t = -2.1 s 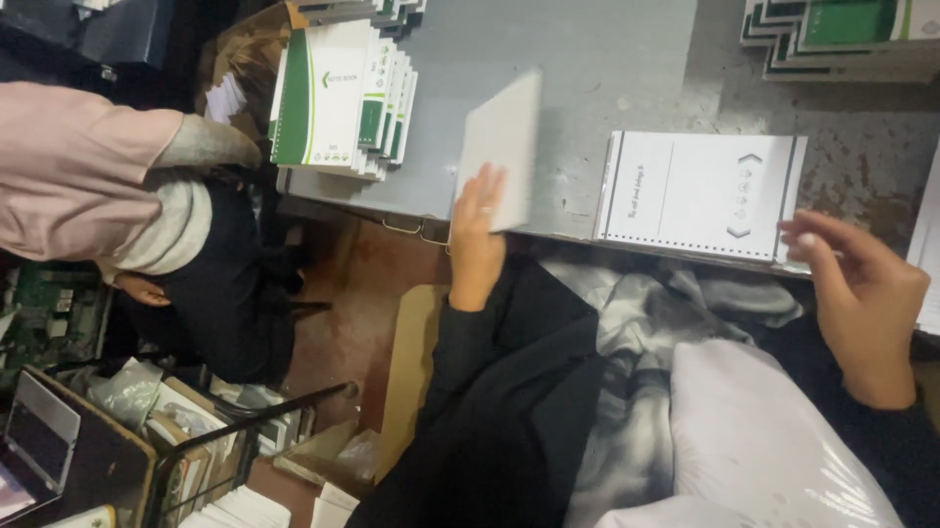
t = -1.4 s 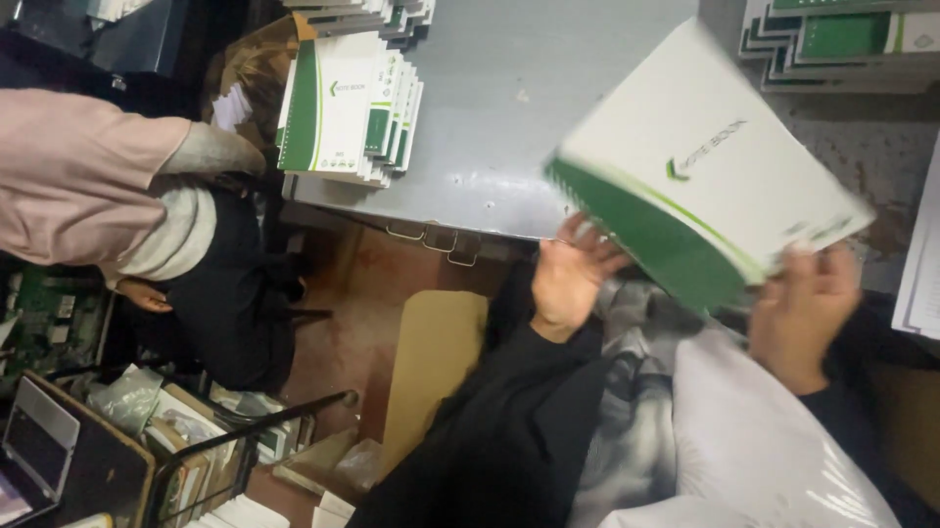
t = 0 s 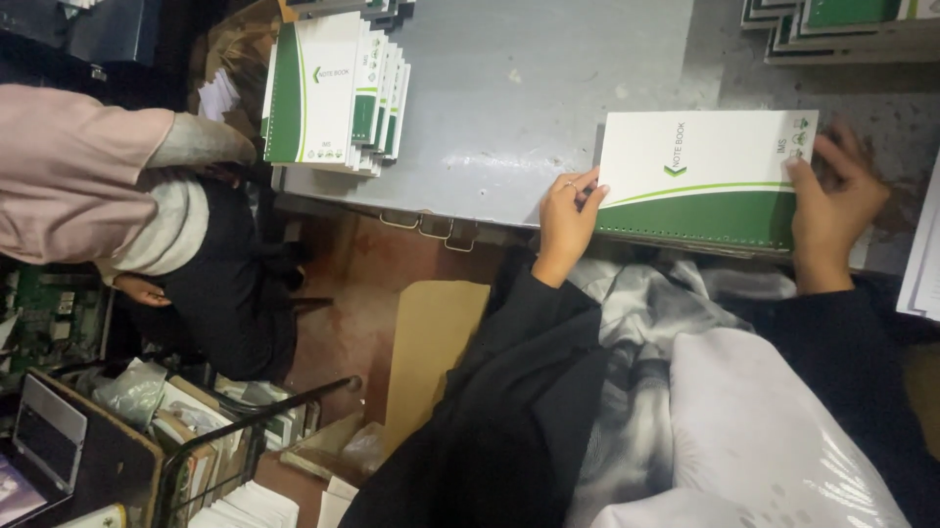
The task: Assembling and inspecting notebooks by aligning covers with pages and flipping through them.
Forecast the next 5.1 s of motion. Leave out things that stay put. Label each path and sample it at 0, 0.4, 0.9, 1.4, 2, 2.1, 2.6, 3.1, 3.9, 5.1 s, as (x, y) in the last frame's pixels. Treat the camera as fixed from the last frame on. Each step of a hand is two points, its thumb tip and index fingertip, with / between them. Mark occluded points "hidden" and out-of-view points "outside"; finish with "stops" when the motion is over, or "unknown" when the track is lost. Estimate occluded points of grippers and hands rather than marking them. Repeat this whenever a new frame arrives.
green and white notebook cover: (705, 179) (703, 178) (701, 176) (701, 178) (700, 179) (698, 187) (688, 232) (715, 220) (667, 262) outside
left hand: (604, 189)/(599, 170) (603, 188)/(599, 171) (602, 187)/(597, 169) (602, 188)/(597, 169) (584, 215)/(590, 198) (581, 223)/(588, 206) (587, 248)/(591, 242) (583, 225)/(580, 212) (555, 250)/(562, 228) (563, 180)/(575, 174)
right hand: (792, 161)/(813, 135) (791, 163)/(809, 130) (794, 176)/(820, 134) (784, 178)/(816, 138) (846, 206)/(880, 181) (839, 217)/(875, 192) (784, 281)/(815, 270) (775, 243)/(794, 245) (726, 327)/(742, 246) outside

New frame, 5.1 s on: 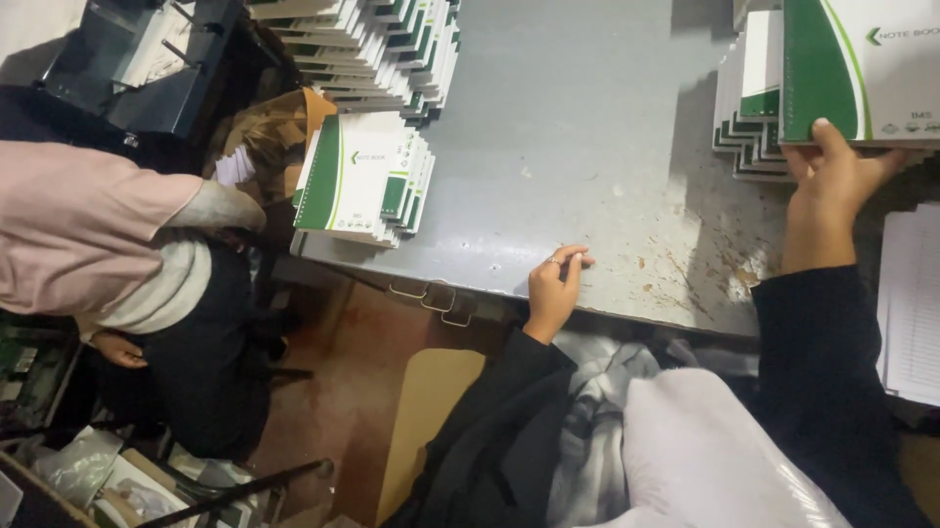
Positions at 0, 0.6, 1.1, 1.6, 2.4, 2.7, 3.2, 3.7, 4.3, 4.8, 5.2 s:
green and white notebook cover: (874, 66) (875, 73) (920, 62) (782, 122) stops
green and white notebook cover: (347, 173) (347, 173) (347, 173) (347, 173) (349, 168) (341, 184) (611, 232) (695, 258) (717, 258) (614, 271) (554, 263)
block of punched notebook pages: hidden hidden hidden hidden hidden hidden hidden (628, 250) (644, 258) (708, 256) (708, 256)
left hand: (577, 256)/(587, 252) (579, 256)/(588, 252) (578, 258)/(588, 252) (570, 251)/(578, 249) (354, 216)/(363, 221) (343, 233)/(345, 234) (574, 297)/(562, 286) (651, 352)/(656, 356) (644, 334)/(649, 312) (620, 331)/(622, 288) (529, 278)/(515, 260)
right hand: (812, 130)/(912, 146) (862, 148)/(837, 140) (866, 135)/(859, 131) unknown

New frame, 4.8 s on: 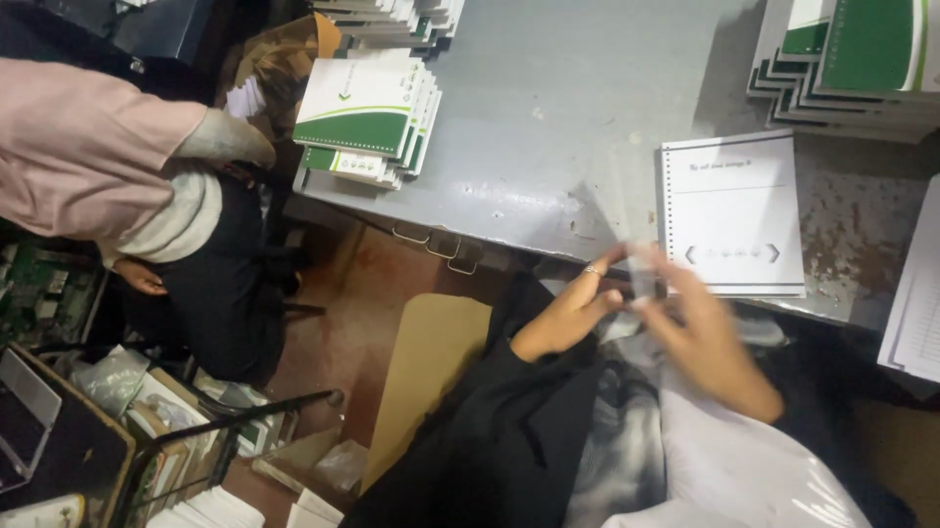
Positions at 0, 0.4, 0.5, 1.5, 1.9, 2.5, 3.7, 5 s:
green and white notebook cover: (624, 227) (562, 216) (559, 209) stops
block of punched notebook pages: (730, 214) (730, 214) (730, 214) (731, 220) (734, 246) (715, 280) (512, 211) (715, 249)
plain white punched back cover: hidden hidden hidden hidden hidden (813, 316) (738, 254) (755, 182)
left hand: (623, 291)/(631, 247) (535, 230)/(524, 210) (530, 224)/(515, 201) (641, 292)/(647, 297) (653, 302)/(665, 312) (663, 301)/(670, 287) (497, 237)/(512, 216) (639, 253)/(638, 232)
right hand: (652, 301)/(650, 257) (678, 294)/(671, 280) (709, 294)/(703, 285) (707, 305)/(692, 312) (746, 334)/(744, 318) (752, 367)/(754, 341) (818, 273)/(828, 241) (774, 286)/(783, 274)

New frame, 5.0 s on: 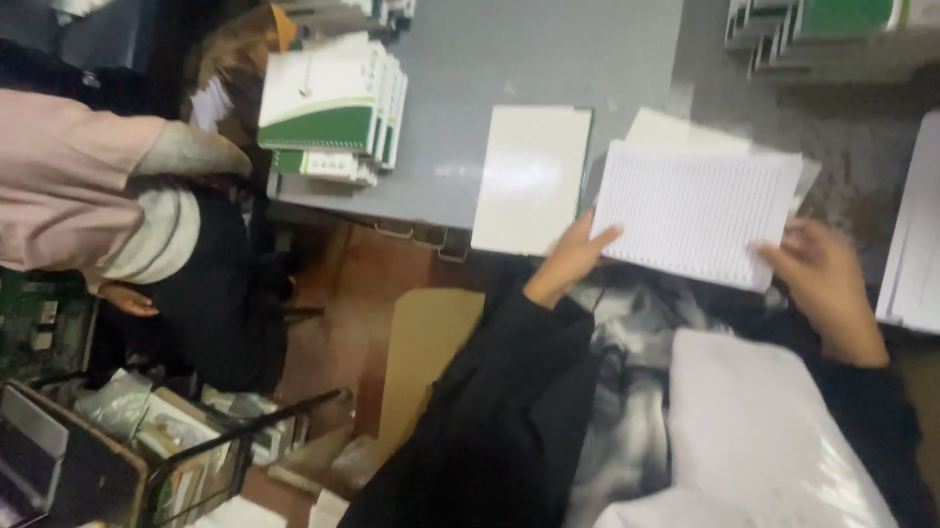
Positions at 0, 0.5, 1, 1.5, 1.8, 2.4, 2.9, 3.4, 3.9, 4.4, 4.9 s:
block of punched notebook pages: (695, 214) (717, 202) (699, 206) (683, 241) (674, 275) (674, 222) (706, 225) (717, 227) (692, 223) (683, 212) (690, 211)
left hand: (619, 225)/(618, 203) (624, 205)/(616, 177) (620, 211)/(620, 184) (522, 173)/(611, 202) (641, 251)/(664, 232) (648, 217)/(646, 197) (664, 216)/(663, 193) (680, 236)/(667, 209) (637, 197)/(628, 163) (693, 195)/(702, 207) (716, 204)/(718, 201)
right hand: (757, 246)/(765, 232) (771, 238)/(777, 245) (755, 250)/(771, 208) (754, 275)/(751, 220) (761, 243)/(746, 212) (709, 260)/(728, 247) (732, 248)/(739, 234) (758, 242)/(744, 233) (730, 242)/(740, 242) (737, 226)/(721, 207) (711, 229)/(751, 182)

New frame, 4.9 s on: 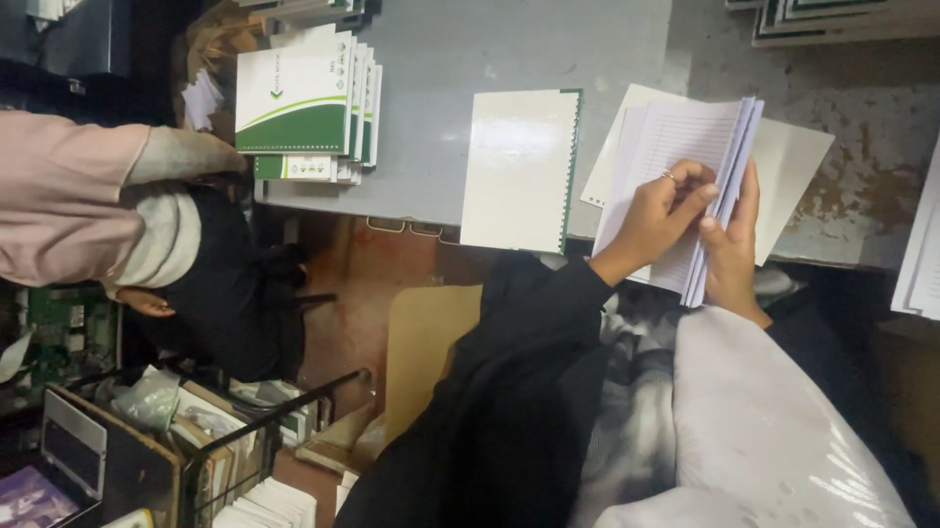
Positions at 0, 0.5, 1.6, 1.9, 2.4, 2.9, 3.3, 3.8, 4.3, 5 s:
left hand: (713, 186)/(715, 182) (713, 184)/(716, 181) (704, 186)/(707, 151) (703, 187)/(717, 175) (714, 189)/(716, 178) (699, 183)/(706, 153) (711, 189)/(713, 172) (694, 182)/(699, 146) (713, 188)/(714, 169) (691, 181)/(689, 178)
right hand: (708, 215)/(752, 158) (710, 214)/(751, 156) (708, 213)/(753, 154) (704, 214)/(754, 154) (706, 212)/(753, 153) (703, 213)/(753, 153) (705, 211)/(753, 153) (703, 213)/(751, 154) (704, 212)/(753, 154) (750, 206)/(803, 155)

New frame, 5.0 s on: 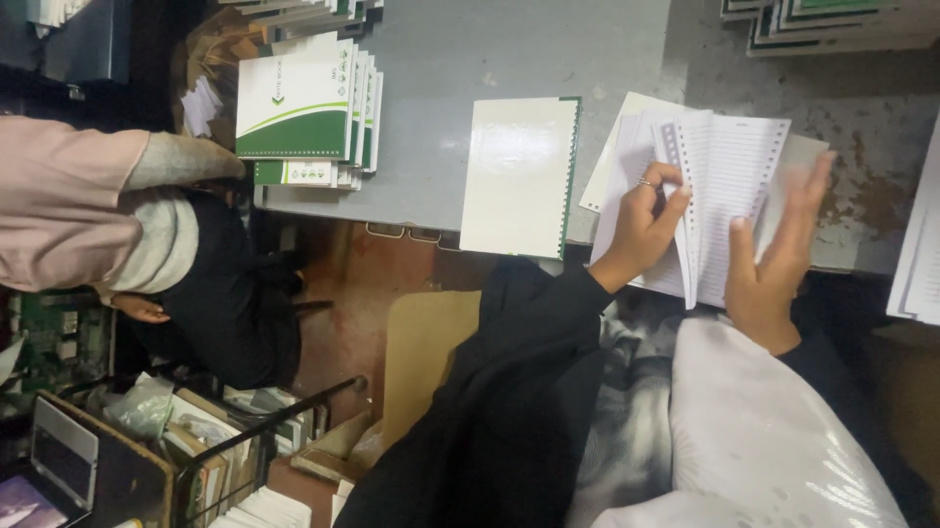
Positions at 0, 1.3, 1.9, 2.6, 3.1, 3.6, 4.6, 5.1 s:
block of punched notebook pages: (692, 207) (685, 211) (753, 175) (698, 204) (722, 184) (711, 192) (723, 191) (718, 186)
left hand: (685, 191)/(683, 188) (616, 260)/(604, 258) (638, 232)/(653, 213) (606, 209)/(616, 182) (617, 206)/(608, 180) (600, 200)/(603, 179) (594, 195)/(602, 172) (577, 196)/(584, 174)
right hand: (743, 216)/(794, 166) (806, 295)/(852, 240) (820, 271)/(816, 246) (769, 237)/(765, 217) (778, 220)/(808, 214) (778, 217)/(782, 213) (790, 215)/(790, 218) (788, 216)/(780, 205)

